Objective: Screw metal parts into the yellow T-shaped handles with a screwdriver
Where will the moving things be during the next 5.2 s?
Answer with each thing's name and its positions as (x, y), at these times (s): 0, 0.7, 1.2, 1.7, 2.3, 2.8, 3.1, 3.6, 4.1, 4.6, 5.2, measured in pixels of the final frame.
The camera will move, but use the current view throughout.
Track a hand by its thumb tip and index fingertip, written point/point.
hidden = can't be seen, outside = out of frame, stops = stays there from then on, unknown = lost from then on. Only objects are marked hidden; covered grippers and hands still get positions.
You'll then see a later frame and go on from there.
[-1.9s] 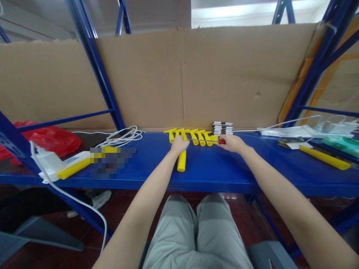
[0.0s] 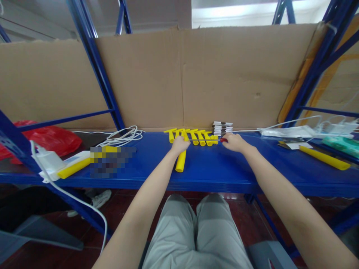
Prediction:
red-handled screwdriver: (218, 140) (218, 140) (218, 141) (218, 140) (218, 140) (218, 140) (218, 140) (218, 141) (219, 145) stops
right hand: (224, 141)/(222, 141) (224, 142)/(222, 141) (225, 143)/(222, 142) (225, 142)/(223, 141) (226, 141)/(225, 139) (226, 140)/(226, 139) (226, 141)/(225, 139) (225, 142)/(224, 140) (224, 147)/(224, 146) (221, 150)/(220, 149) (207, 144)/(204, 140)

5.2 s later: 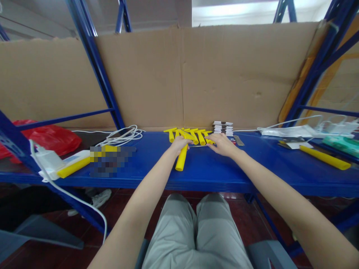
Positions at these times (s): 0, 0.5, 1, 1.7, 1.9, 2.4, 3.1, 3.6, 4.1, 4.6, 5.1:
red-handled screwdriver: (215, 146) (215, 146) (215, 146) (215, 146) (215, 146) (215, 146) (217, 145) (215, 147) (217, 138) stops
left hand: (193, 143)/(193, 141) (200, 144)/(200, 143) (201, 146)/(201, 144) (199, 145)/(199, 143) (198, 146)/(199, 144) (198, 146)/(198, 145) (193, 145)/(195, 139) (189, 140)/(189, 136) (187, 140)/(186, 135) (191, 142)/(189, 136) (192, 142)/(189, 137)
right hand: (208, 144)/(204, 139) (200, 145)/(199, 146) (202, 146)/(201, 148) (234, 138)/(233, 139) (235, 140)/(234, 142) (234, 140)/(233, 143) (219, 144)/(219, 145) (214, 147)/(219, 147) (220, 139)/(223, 139) stops

